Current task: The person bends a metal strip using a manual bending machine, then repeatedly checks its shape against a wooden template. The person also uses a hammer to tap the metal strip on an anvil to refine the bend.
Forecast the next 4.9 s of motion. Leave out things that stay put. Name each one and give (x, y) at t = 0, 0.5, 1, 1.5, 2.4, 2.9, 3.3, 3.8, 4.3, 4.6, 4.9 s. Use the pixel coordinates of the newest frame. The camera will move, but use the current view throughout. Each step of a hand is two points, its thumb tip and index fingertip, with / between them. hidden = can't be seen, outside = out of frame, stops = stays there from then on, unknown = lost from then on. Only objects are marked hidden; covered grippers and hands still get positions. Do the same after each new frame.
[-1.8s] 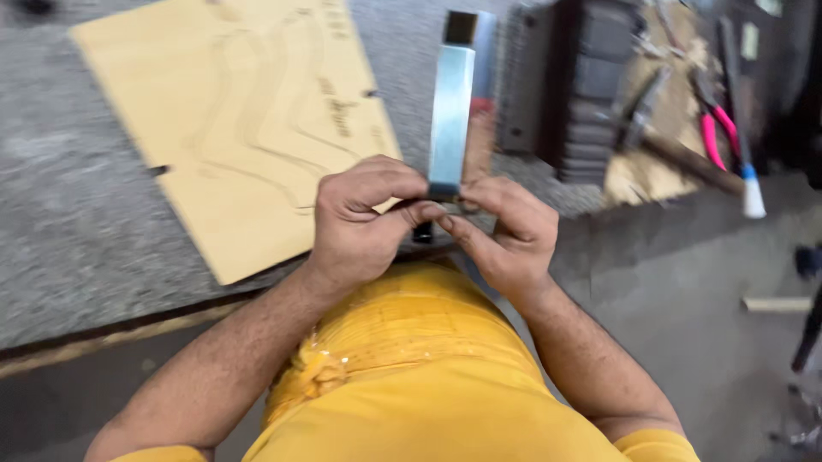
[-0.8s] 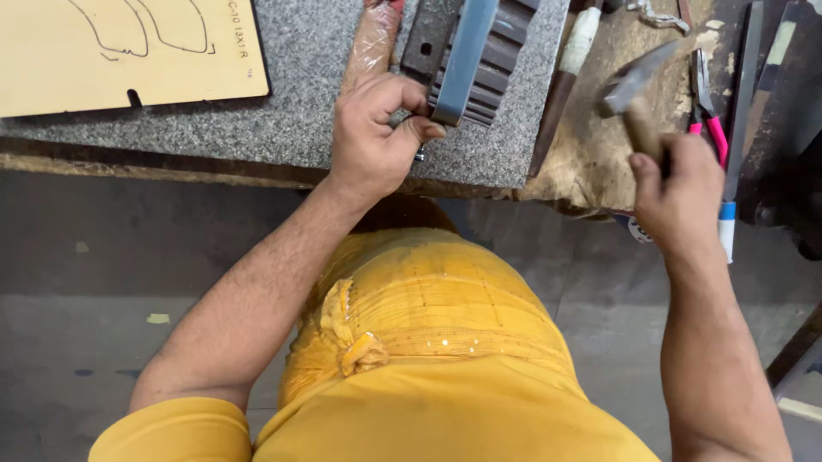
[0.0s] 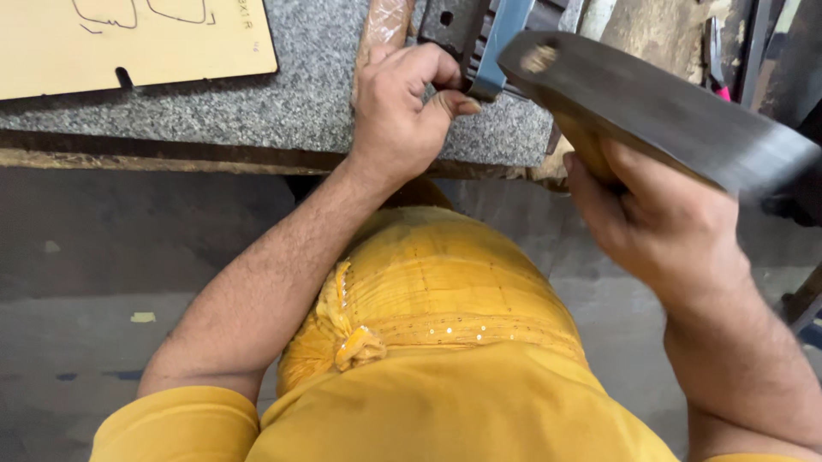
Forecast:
bent metal strip: (492, 71) (484, 84) (490, 67) (496, 48) (322, 54) outside outside outside outside outside outside
cross-peen hammer with wooden handle: (597, 141) (567, 119) (581, 128) (565, 129) (660, 110) (552, 117) stops
left hand: (474, 91)/(448, 88) (474, 95)/(449, 91) (474, 96)/(444, 94) (475, 95)/(448, 95) (325, 99)/(317, 88) outside outside (68, 12)/(72, 8) (59, 18)/(50, 22) (50, 22)/(45, 17) outside
right hand: (575, 147)/(565, 100) (570, 151)/(555, 87) (582, 162)/(574, 103) (568, 159)/(557, 96) (645, 94)/(671, 60) (187, 101)/(182, 45) outside outside outside outside outside

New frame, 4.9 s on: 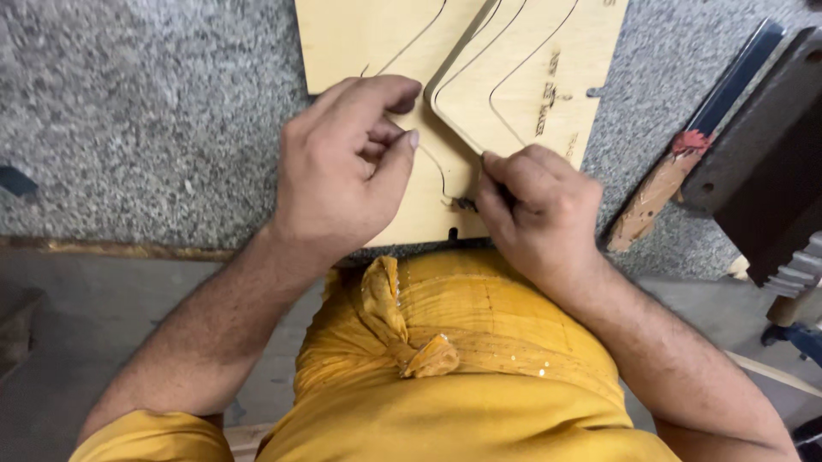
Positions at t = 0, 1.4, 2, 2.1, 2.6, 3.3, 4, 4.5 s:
bent metal strip: (433, 87) outside outside outside outside outside outside (777, 389)
bending machine's long metal lever: hidden hidden outside outside (818, 399) (796, 399) outside hidden
left hand: (411, 135)/(416, 94) (716, 299)/(726, 301) outside outside outside outside outside (753, 397)/(741, 397)
right hand: (483, 172)/(489, 167) outside outside (817, 380)/(817, 397) (816, 405)/(811, 408) (796, 399)/(794, 399) outside (814, 382)/(807, 365)

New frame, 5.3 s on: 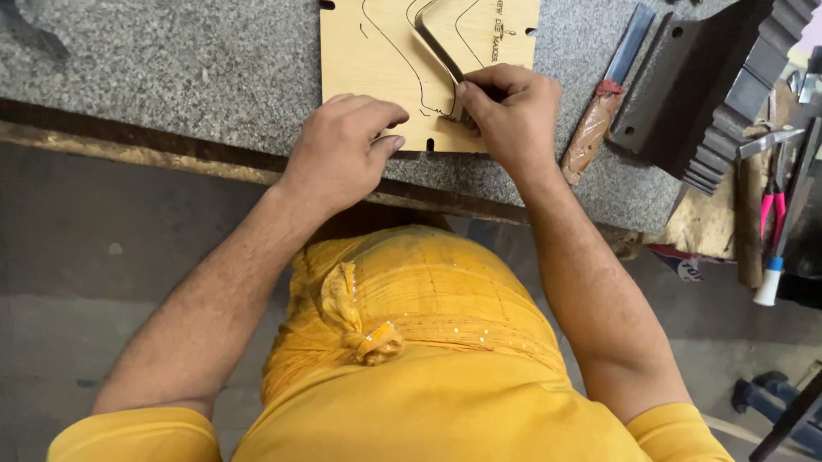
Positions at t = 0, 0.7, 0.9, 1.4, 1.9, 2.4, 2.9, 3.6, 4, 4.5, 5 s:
bent metal strip: (421, 21) (411, 13) (414, 16) (411, 15) outside outside (412, 26) (582, 121) (702, 227) outside outside
small hammer with white-taped handle: (709, 155) (709, 155) (709, 155) (709, 155) (709, 155) (709, 155) (709, 155) (709, 155) (709, 155) (763, 210) (792, 427)
left hand: (399, 141)/(401, 119) (429, 111)/(421, 116) (428, 116)/(423, 121) (422, 114)/(420, 118) outside outside outside (567, 150)/(577, 131) (679, 255)/(688, 238) (795, 286)/(813, 279) (813, 351)/(820, 345)
right hand: (462, 86)/(464, 84) (455, 91)/(457, 85) (455, 92)/(458, 85) (451, 81)/(459, 78) (450, 86)/(459, 82) (448, 85)/(457, 79) (447, 84)/(458, 78) (566, 174)/(581, 169) (726, 193)/(734, 193) (737, 256)/(733, 242) (758, 426)/(740, 415)

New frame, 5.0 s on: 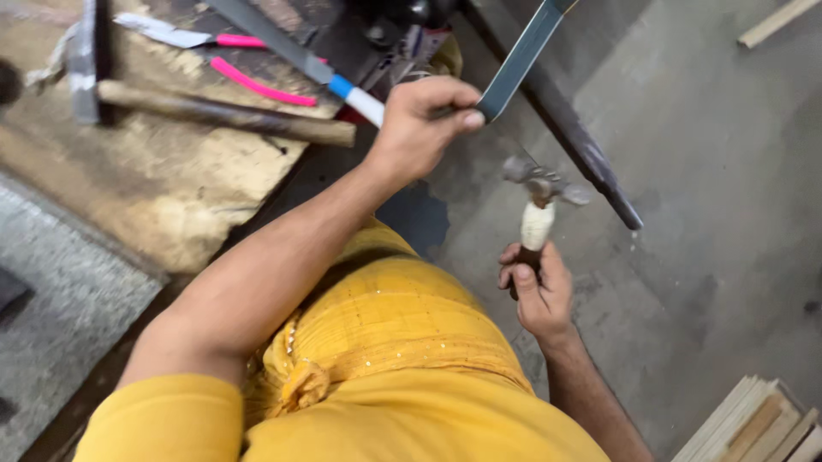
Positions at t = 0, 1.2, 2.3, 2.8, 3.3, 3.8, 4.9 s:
bent metal strip: (498, 95) (526, 75) (518, 77) (375, 83) outside outside outside
small hammer with white-taped handle: (534, 237) (603, 148) (576, 138) (497, 208) (84, 198) outside hidden
left hand: (476, 119)/(473, 104) (508, 83)/(500, 79) (507, 83)/(497, 82) (356, 137)/(346, 122) outside outside outside
right hand: (519, 261)/(511, 252) (564, 182)/(604, 140) (562, 178)/(594, 131) (491, 228)/(512, 180) (184, 206)/(116, 181) outside outside

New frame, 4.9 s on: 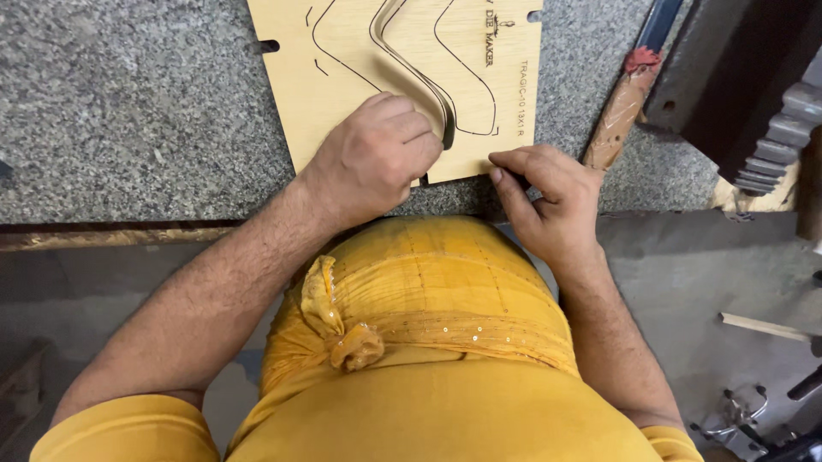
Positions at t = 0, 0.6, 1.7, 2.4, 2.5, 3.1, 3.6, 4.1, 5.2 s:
bent metal strip: (378, 28) (377, 36) (396, 1) (384, 31) (382, 29) (380, 44) (436, 33) (798, 238) outside
left hand: (418, 146)/(422, 154) (418, 156)/(425, 155) outside (360, 19)/(372, 1) (355, 22)/outside (338, 7)/outside (420, 36)/(425, 15) (728, 185)/(715, 173) outside
right hand: (497, 170)/(497, 158) (445, 116)/(453, 98) (434, 109)/(442, 105) (433, 115)/(441, 104) (433, 116)/(441, 104) (432, 111)/(443, 108) (485, 126)/(497, 122) outside outside

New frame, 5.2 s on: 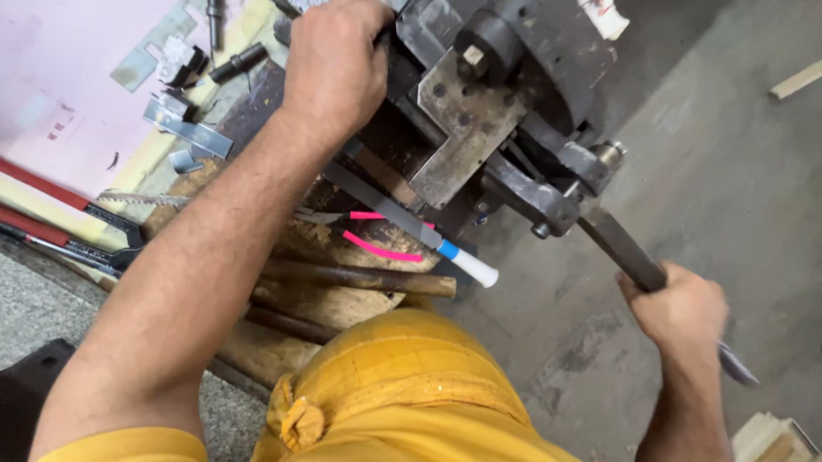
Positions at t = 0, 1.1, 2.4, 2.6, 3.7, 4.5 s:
bent metal strip: (385, 36) (370, 48) (377, 280) outside outside outside
bending machine's long metal lever: (649, 276) (641, 261) outside outside hidden hidden
left hand: (371, 39)/(389, 14) (356, 66)/(385, 12) (278, 331)/(292, 318) outside outside outside
right hand: (627, 277)/(652, 283) (634, 288)/(644, 283) (512, 297)/(522, 288) (323, 428)/(257, 460) outside outside

